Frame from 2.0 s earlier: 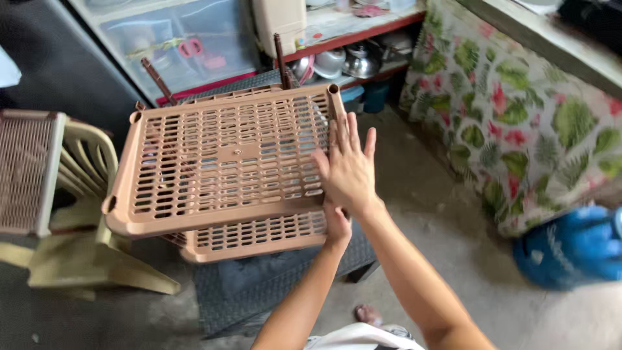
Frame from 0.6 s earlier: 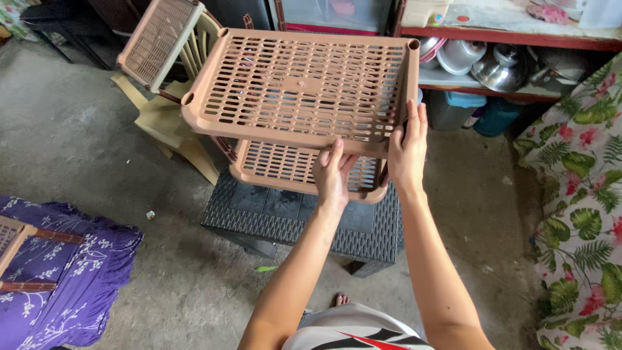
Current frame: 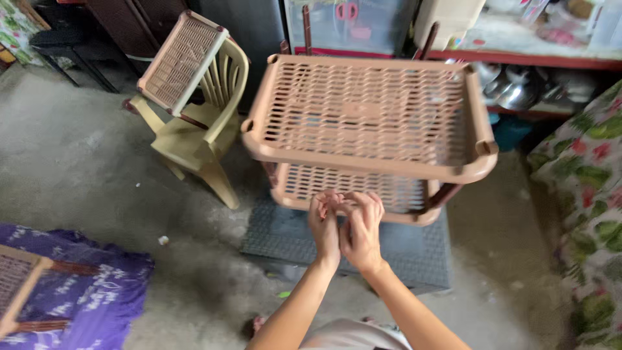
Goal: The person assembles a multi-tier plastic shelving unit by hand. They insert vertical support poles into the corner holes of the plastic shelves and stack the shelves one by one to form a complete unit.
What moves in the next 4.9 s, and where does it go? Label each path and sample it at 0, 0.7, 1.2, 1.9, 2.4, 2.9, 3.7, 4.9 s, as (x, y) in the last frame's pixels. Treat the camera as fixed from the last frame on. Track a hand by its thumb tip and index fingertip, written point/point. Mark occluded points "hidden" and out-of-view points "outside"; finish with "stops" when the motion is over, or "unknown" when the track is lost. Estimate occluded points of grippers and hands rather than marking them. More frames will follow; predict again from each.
tan plastic shelf with brown poles: (355, 52) (355, 52) (355, 52) (351, 62) (337, 46) (306, 48) outside outside
left hand: (334, 199)/(335, 197) (265, 170)/(267, 165) (281, 126)/(282, 120) (313, 85)/(313, 72) (295, 14)/(295, 30) (241, 2)/(246, 7) (184, 7)/outside (235, 46)/(242, 36)
right hand: (348, 220)/(342, 203) (262, 174)/(265, 164) (279, 143)/(288, 135) (281, 110)/(286, 108) (303, 105)/(304, 113) (295, 86)/(298, 87) outside (228, 71)/(235, 83)

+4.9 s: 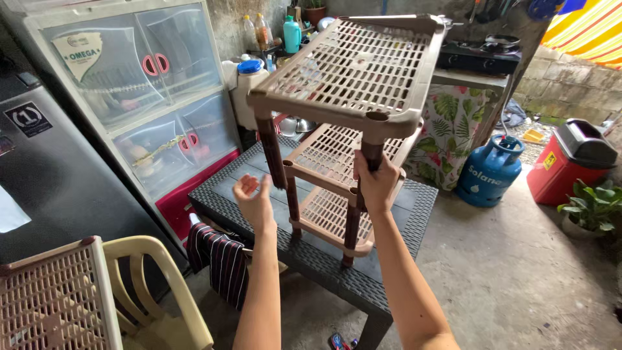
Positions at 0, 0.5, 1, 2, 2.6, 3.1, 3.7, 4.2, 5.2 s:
two-tier tan plastic rack: (340, 175) (340, 175) (340, 175) (340, 175) (341, 160) (347, 153) (347, 151) (338, 148) (362, 153)
tan plastic shelf with brown poles: (355, 66) (364, 62) (359, 66) (355, 80) (359, 75) (370, 85) (366, 86) (359, 86) (376, 63)
left hand: (270, 175)/(253, 171) (286, 153)/(278, 142) (291, 159)/(290, 163) (294, 164)/(291, 167) (298, 164)/(296, 169) (308, 186)/(295, 167) (311, 195)/(311, 200) (315, 200)/(316, 202) (385, 238)/(369, 219)
right hand: (358, 153)/(358, 160) (367, 139)/(364, 148) (358, 141)/(355, 148) (362, 169)/(362, 176) (370, 191)/(378, 189) (281, 146)/(292, 132) (276, 139)/(286, 150) (279, 143)/(284, 152) (394, 188)/(420, 180)

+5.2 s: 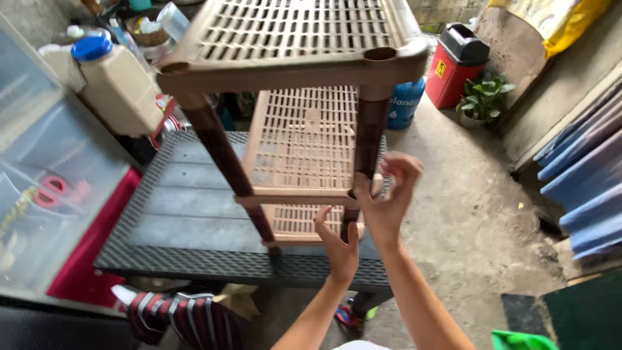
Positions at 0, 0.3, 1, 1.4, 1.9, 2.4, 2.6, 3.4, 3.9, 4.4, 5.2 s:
two-tier tan plastic rack: (311, 146) (320, 141) (310, 152) (313, 151) (306, 143) (324, 131) (324, 131) (307, 132) (313, 135) (315, 131) (315, 124)
tan plastic shelf with brown poles: (296, 27) (288, 55) (283, 67) (291, 63) (292, 45) (303, 15) (303, 15) (303, 15) (301, 19) (325, 26) outside
left hand: (354, 221)/(330, 206) (367, 195)/(357, 192) (371, 198)/(370, 206) (372, 202)/(368, 209) (379, 197)/(352, 198) (460, 155)/(429, 148) (448, 139)/(425, 132) (367, 59)/(351, 51) (356, 59)/(348, 56) (353, 55)/(353, 58) (356, 48)/(353, 48)
right hand: (359, 175)/(387, 161) (355, 158)/(352, 146) (340, 159)/(351, 172) (342, 163)/(350, 174) (353, 159)/(356, 151) (452, 123)/(442, 124) (454, 114)/(444, 117) (382, 41)/(376, 25) (338, 33)/(340, 35) (344, 28)/(341, 27) (346, 10)/(341, 7)

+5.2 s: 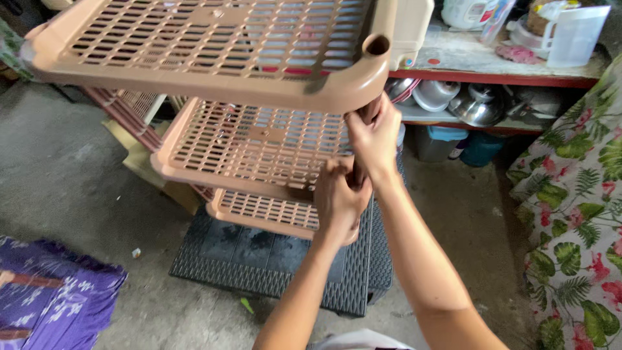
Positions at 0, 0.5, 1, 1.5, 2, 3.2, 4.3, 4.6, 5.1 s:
two-tier tan plastic rack: (267, 151) (266, 155) (266, 155) (266, 155) (266, 155) (266, 155) (269, 162) (284, 153) (250, 139)
tan plastic shelf with brown poles: (219, 27) (200, 5) outside (238, 8) (236, 27) (227, 50) (239, 84) (279, 64) (217, 45)
left hand: (366, 176)/(355, 167) (377, 79)/(366, 60) (374, 89)/(369, 67) (387, 145)/(346, 145) (409, 71)/(364, 59) (400, 2)/(378, 1) (236, 224)/(223, 222) (251, 211)/(254, 211) (225, 200)/(228, 199)
right hand: (350, 106)/(354, 97) (365, 42)/(336, 38) (373, 45)/(343, 26) (405, 89)/(390, 73) (371, 82)/(369, 64) (355, 65)/(355, 49) (368, 190)/(356, 178) (379, 201)/(365, 182) (326, 168)/(317, 149)

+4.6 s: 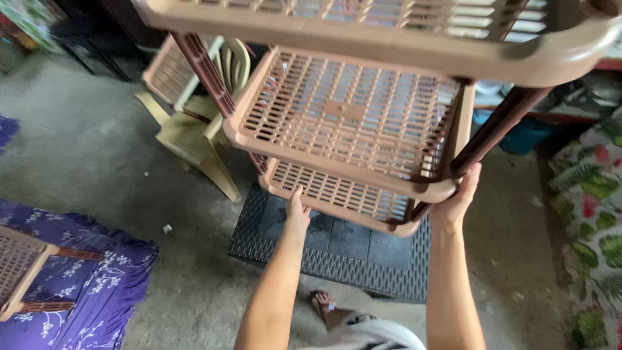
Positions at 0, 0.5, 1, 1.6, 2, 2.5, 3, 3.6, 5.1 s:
two-tier tan plastic rack: (342, 126) (302, 109) (208, 96) (88, 21) outside outside outside (22, 38) (9, 62)
tan plastic shelf with brown poles: (374, 19) outside outside outside outside outside outside outside (3, 9)
left hand: (301, 187)/(302, 188) (273, 176)/(276, 175) (185, 154)/(203, 150) (87, 84)/(107, 82) outside outside outside (43, 38)/(60, 34) (37, 69)/(42, 68)
right hand: (479, 171)/(455, 152) (421, 135)/(407, 116) (299, 118)/(292, 111) (152, 26)/(153, 19) outside (46, 0)/(53, 6) (96, 41)/(98, 52) (64, 64)/(82, 73) (52, 81)/(63, 71)

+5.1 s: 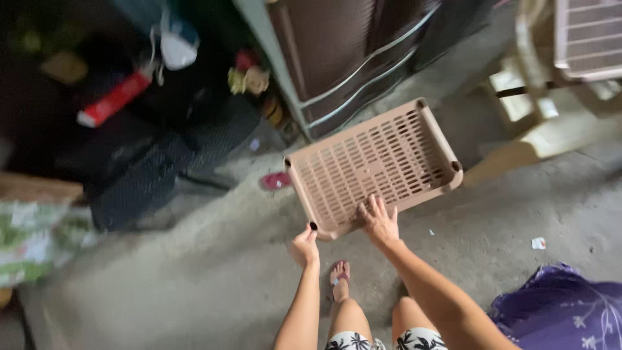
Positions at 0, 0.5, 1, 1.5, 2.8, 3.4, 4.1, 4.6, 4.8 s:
tan plastic shelf with brown poles: (369, 170) (340, 226) stops
tan plastic shelf with brown poles: hidden outside outside outside outside outside (451, 129) (453, 102) (439, 96)
left hand: (313, 231)/(306, 226) (394, 268)/(386, 243) (477, 335)/(474, 314) outside outside (519, 338)/(474, 302) (373, 187)/(373, 171) (347, 147)/(350, 131) (324, 169)/(323, 155)
right hand: (362, 227)/(361, 204) (397, 279)/(404, 271) (472, 349)/(476, 342) outside outside outside (410, 255)/(402, 239) (446, 162)/(447, 154) (402, 157)/(407, 153)

